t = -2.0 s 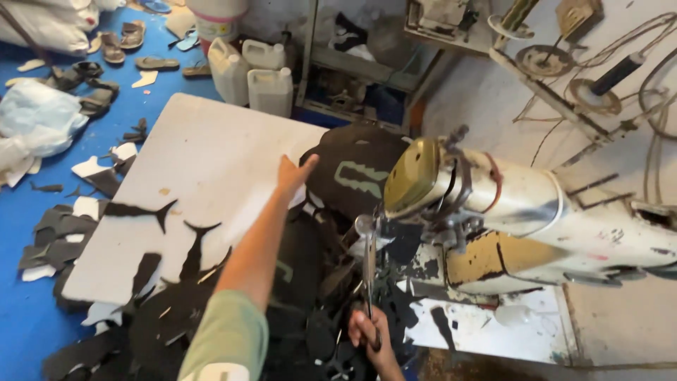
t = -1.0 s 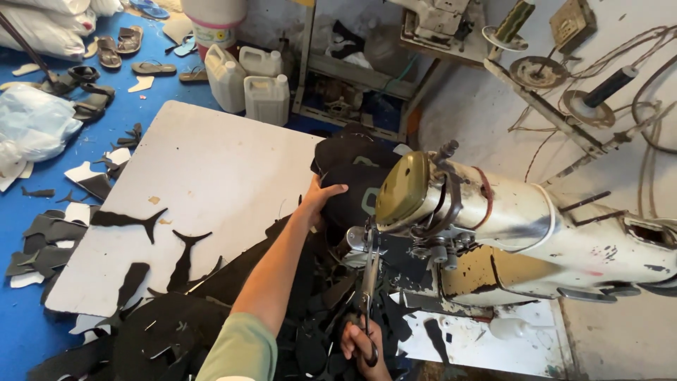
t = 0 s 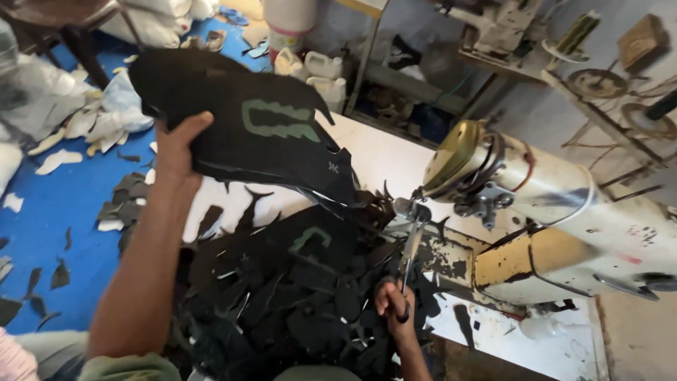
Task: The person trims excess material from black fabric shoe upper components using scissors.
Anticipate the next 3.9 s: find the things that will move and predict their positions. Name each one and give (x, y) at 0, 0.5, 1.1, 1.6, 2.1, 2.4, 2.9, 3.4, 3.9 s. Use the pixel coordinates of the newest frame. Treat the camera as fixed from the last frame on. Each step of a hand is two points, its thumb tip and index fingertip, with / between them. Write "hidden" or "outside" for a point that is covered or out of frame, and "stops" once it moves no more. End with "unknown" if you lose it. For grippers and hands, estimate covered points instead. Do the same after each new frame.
metal scissors: (408, 259) (426, 274) (462, 304) (454, 292) (370, 310) (383, 303) (425, 306) (339, 286) (471, 298)
stack of black shoe uppers: (249, 125) (220, 212) (307, 330) (301, 303) (291, 299) stops
black shoe upper with green trim: (309, 243) (309, 243) (309, 243) (309, 243) (309, 243) (306, 180) (116, 179) (263, 371) (384, 316)
left hand: (208, 121)/(189, 91) (87, 172)/(86, 160) (247, 323)/(280, 254) (262, 253)/(261, 215) (266, 187)/(255, 202) (284, 183)/(275, 171) (107, 184)/(84, 145) (257, 339)/(268, 309) (293, 300)/(245, 259)
right hand: (391, 284)/(387, 303) (407, 293)/(404, 307) (438, 324)/(430, 337) (429, 315)/(430, 331) (360, 341)/(370, 345) (371, 330)/(374, 340) (397, 329)/(402, 333) (321, 356)/(325, 318) (423, 341)/(416, 301)

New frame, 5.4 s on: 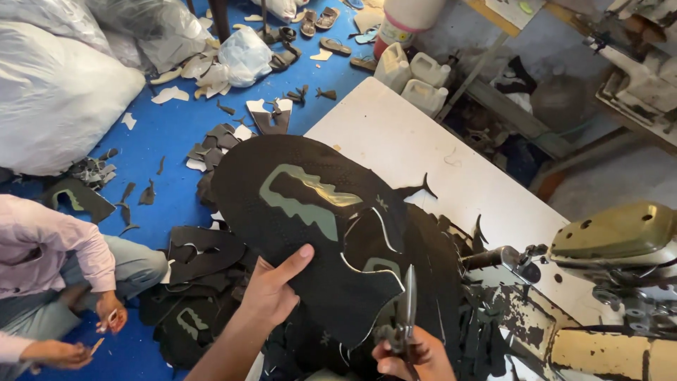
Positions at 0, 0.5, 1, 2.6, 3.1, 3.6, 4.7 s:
metal scissors: (405, 328) (393, 318) (378, 288) hidden hidden (370, 296) (370, 323)
black shoe upper with green trim: (307, 217) (307, 210) (313, 219) (305, 230) (297, 227) (311, 236) (338, 241)
left hand: (305, 254)/(306, 232) (308, 254)/(308, 236) (334, 279)/(334, 274) (326, 287)/(329, 281) (323, 276)/(325, 269) (316, 290)/(321, 286) (315, 268)/(316, 242)
right hand: (382, 362)/(388, 349) (384, 347)/(386, 355) (371, 330)/(369, 304) unknown

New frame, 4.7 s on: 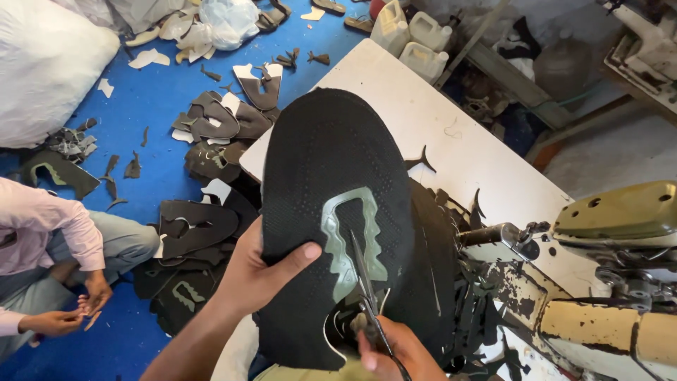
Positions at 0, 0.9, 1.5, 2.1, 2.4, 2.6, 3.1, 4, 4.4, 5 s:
metal scissors: (368, 302) (367, 314) (367, 314) (372, 308) (367, 312) (373, 312) (380, 312) (377, 302) (383, 287) (382, 275)
black shoe upper with green trim: (336, 222) (349, 240) (365, 255) (350, 240) (348, 241) (359, 255) (359, 258) (353, 269) (362, 255) (362, 254)
left hand: (311, 250)/(311, 221) (320, 272)/(323, 250) (321, 277)/(324, 243) (317, 272)/(319, 234) (315, 269)/(316, 232) (326, 280)/(322, 247) (329, 288)/(323, 253) (330, 275)/(330, 242) (338, 271)/(334, 231) (323, 279)/(333, 216)
right hand: (362, 354)/(362, 346) (364, 364)/(348, 328) (359, 367)/(361, 332) (364, 352)/(368, 343) (361, 357)/(375, 363) (362, 361)/(366, 329) (371, 359)/(366, 314) (368, 355)/(352, 324) (383, 346)/(366, 294) (404, 329)/(397, 290)

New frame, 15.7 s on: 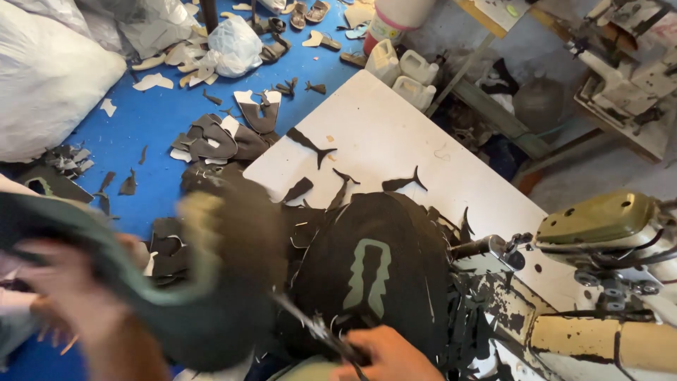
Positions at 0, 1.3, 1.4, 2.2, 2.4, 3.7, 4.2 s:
metal scissors: (320, 331) (389, 314) (389, 310) (375, 264) (374, 261) (374, 296) (367, 301)
black shoe upper with green trim: (368, 273) (327, 214) (325, 213) (312, 210) (317, 210) (341, 228) (340, 225)
left hand: (166, 230)/(149, 216) (298, 231)/(305, 215) (313, 240)/(316, 218) (342, 270)/(341, 258) (341, 267)/(341, 248) (325, 259)/(330, 243) (315, 245)/(318, 232)
right hand: (349, 375)/(365, 370) (411, 368)/(383, 354) (412, 364)/(377, 348) (374, 351)/(378, 317) (375, 355)/(383, 322) (384, 340)/(361, 336) (366, 349)/(362, 338)

